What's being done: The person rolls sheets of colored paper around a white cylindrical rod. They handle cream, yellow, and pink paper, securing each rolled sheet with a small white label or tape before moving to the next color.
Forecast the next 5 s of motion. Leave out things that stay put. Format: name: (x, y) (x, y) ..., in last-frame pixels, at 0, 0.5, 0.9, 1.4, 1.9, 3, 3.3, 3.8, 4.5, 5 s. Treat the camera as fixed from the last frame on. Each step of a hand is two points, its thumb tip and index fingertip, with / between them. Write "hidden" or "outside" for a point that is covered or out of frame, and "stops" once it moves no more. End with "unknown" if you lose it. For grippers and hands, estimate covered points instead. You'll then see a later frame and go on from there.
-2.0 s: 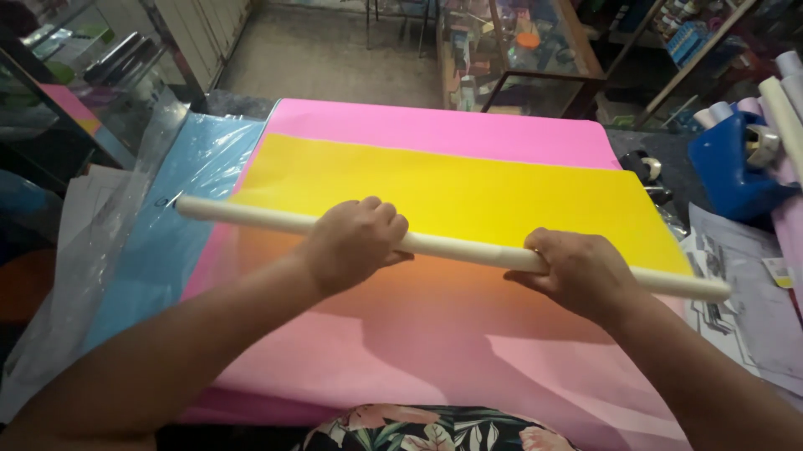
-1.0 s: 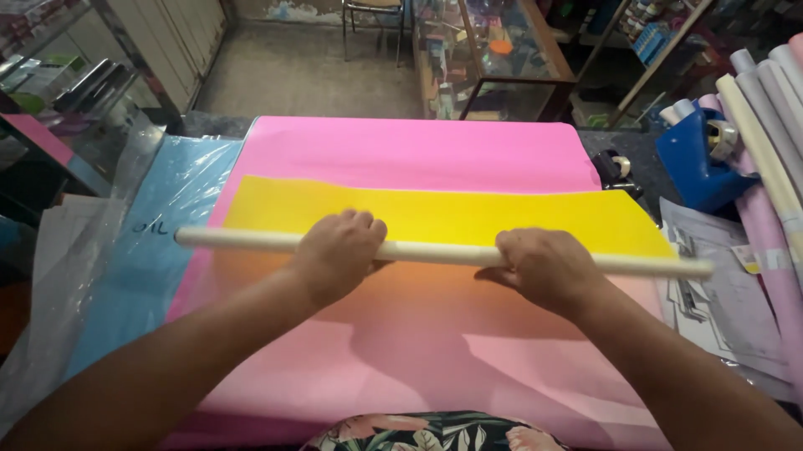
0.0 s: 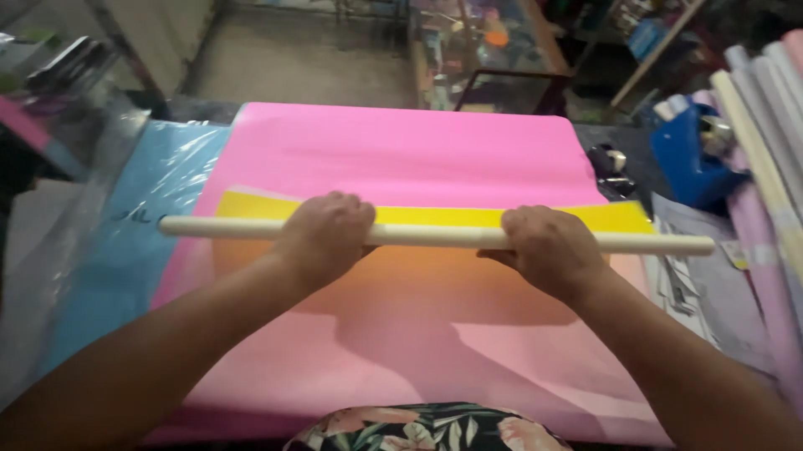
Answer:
yellow paper sheet with cream backing: (437, 232) (433, 246) (434, 242) (424, 234) (427, 239) (389, 228) (388, 221) (415, 228) (447, 238) (457, 237)
small white printed paper strip: hidden hidden hidden hidden hidden hidden hidden hidden (491, 238) (478, 252)
left hand: (370, 251)/(362, 233) (363, 279)/(352, 262) (364, 273)/(351, 247) (368, 250)/(344, 237) (372, 252)/(356, 240) (349, 248)/(347, 250) (355, 244)/(356, 245) (380, 245)/(380, 245) (420, 245)/(440, 189) (420, 251)/(464, 213)
right hand: (486, 255)/(513, 232) (483, 245)/(508, 230) (481, 250)/(508, 230) (481, 255)/(503, 233) (475, 256)/(499, 240) (691, 207)/(694, 209) (735, 299)/(712, 288) (741, 269)/(741, 284) (509, 237)/(513, 248) (482, 244)/(486, 251)

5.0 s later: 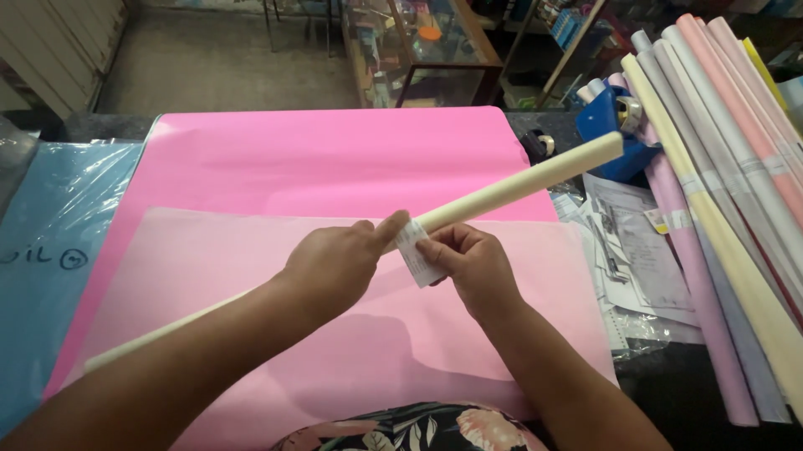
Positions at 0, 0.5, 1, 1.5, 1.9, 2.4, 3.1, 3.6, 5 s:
yellow paper sheet with cream backing: (395, 238) (404, 230) (414, 237) (419, 220) (383, 214) (382, 242) (377, 246) (373, 240) (379, 206)
small white printed paper strip: (418, 251) (409, 236) (406, 241) (414, 223) (379, 218) (375, 245) (370, 251) (366, 244) (374, 209)
left hand: (360, 257)/(400, 213) (378, 266)/(390, 230) (398, 248)/(394, 278) (409, 245)/(404, 252) (366, 241)/(364, 248) (346, 266)/(355, 275) (340, 273)/(349, 282) (343, 266)/(342, 281) (360, 235)/(364, 242)
right hand: (421, 243)/(426, 249) (413, 243)/(418, 240) (409, 255)/(408, 221) (418, 238)/(418, 208) (538, 154)/(537, 150) (555, 161)/(557, 161) (556, 155)/(563, 155) (547, 163)/(558, 164) (382, 220)/(393, 222)

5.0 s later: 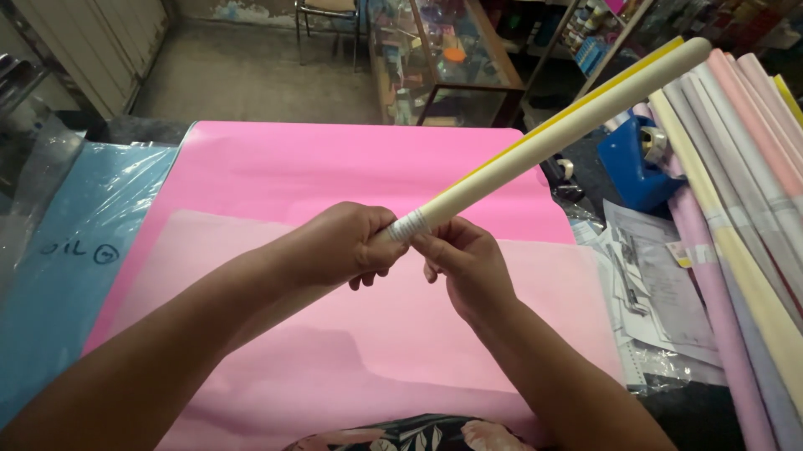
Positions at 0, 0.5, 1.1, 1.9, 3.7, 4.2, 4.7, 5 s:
yellow paper sheet with cream backing: (412, 224) (426, 249) (415, 299) (746, 339) hidden hidden hidden hidden
light pink paper sheet: (361, 326) (361, 326) (361, 326) (361, 326) (396, 325) (388, 328) (382, 344) (363, 340)
small white printed paper strip: (406, 227) (420, 253) (410, 299) (749, 342) hidden hidden hidden hidden
left hand: (392, 251)/(394, 258) (412, 274)/(400, 301) (399, 339)/(379, 333) (275, 289)/(273, 258) (91, 403)/(33, 426) (54, 429)/(37, 450) outside outside
right hand: (413, 238)/(423, 241) (412, 273)/(431, 254) (499, 363)/(511, 360) outside unknown

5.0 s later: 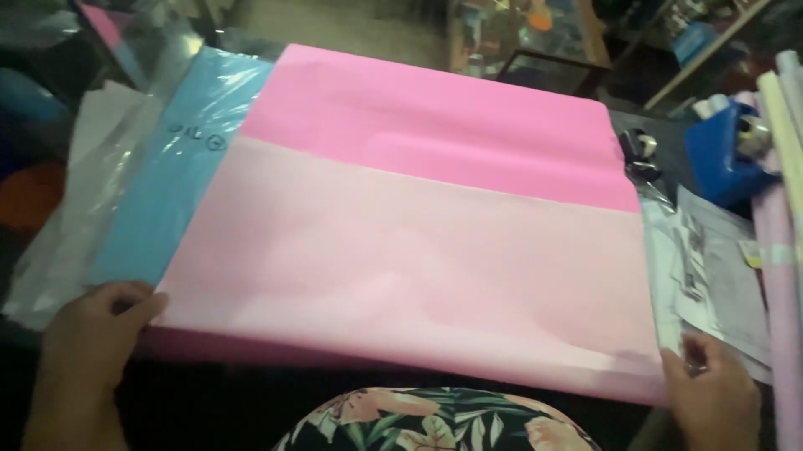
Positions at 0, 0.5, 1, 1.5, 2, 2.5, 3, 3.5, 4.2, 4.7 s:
light pink paper sheet: (420, 269) (420, 271) (430, 264) (430, 264) (430, 262) (440, 264) (447, 252) (435, 253) stops
left hand: (161, 300)/(155, 307) (161, 298)/(153, 310) (248, 330)/(253, 294) (263, 299)/(262, 298) (373, 286)/(374, 281) (384, 284)/(392, 272) (372, 258)/(387, 257) (359, 268)/(371, 269) (362, 256)/(372, 259) (356, 273)/(361, 271)
right hand: (661, 354)/(680, 343) (453, 385)/(435, 337) (437, 375)/(411, 321) (483, 334)/(468, 311) (483, 328)/(475, 302) (496, 324)/(484, 294) (508, 292)/(506, 277) (512, 280)/(511, 266) (515, 282)/(506, 267) (529, 266)/(530, 260)

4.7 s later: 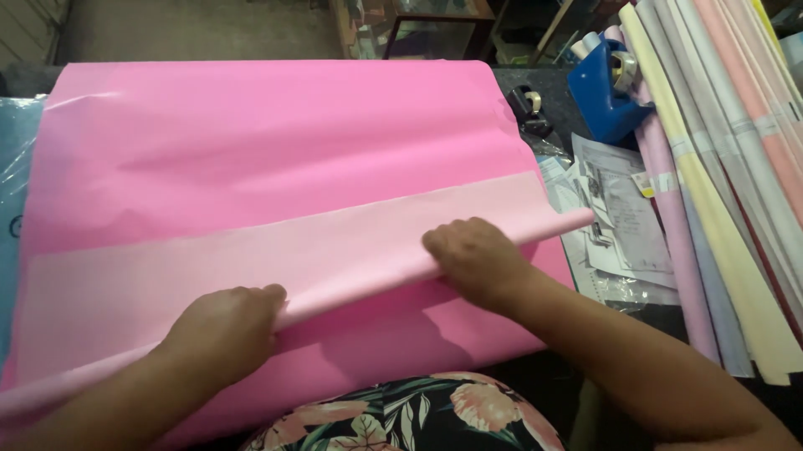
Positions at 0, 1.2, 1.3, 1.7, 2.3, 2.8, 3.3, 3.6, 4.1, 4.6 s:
light pink paper sheet: (345, 273) (338, 266) (335, 271) (334, 263) (332, 266) (319, 296) (325, 298) (331, 295) (326, 294) (315, 299)
left hand: (257, 328)/(263, 324) (217, 309)/(228, 307) (223, 320)/(230, 317) (217, 304)/(227, 301) (219, 301)/(228, 308) (238, 311)/(212, 265) (87, 238)/(106, 225) (95, 262)/(73, 230) (66, 247)/(61, 248) (74, 257)/(59, 256)
right hand: (444, 264)/(442, 259) (476, 255)/(475, 244) (481, 242)/(480, 233) (481, 255)/(479, 245) (480, 258)/(478, 245) (475, 313)/(458, 255) (476, 323)/(451, 270) (478, 323)/(453, 271) (481, 323)/(454, 269) (447, 339)/(412, 278)

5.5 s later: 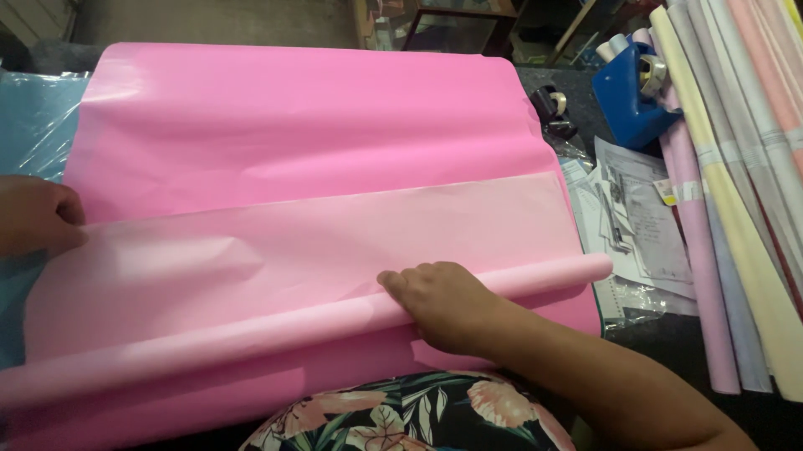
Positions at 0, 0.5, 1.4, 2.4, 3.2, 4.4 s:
light pink paper sheet: (326, 294) (331, 294) (339, 291) (347, 282) (364, 266) (338, 254)
left hand: (81, 238)/(72, 233) (81, 233)/(94, 229) (242, 347)/(262, 319) (221, 330)/(232, 330) (215, 318)/(219, 316) (223, 277)/(208, 268)
right hand: (420, 326)/(385, 280) (429, 320)/(406, 312) (472, 310)/(449, 285) (480, 252)/(488, 249) (492, 240)/(502, 230) (487, 252)/(500, 227)

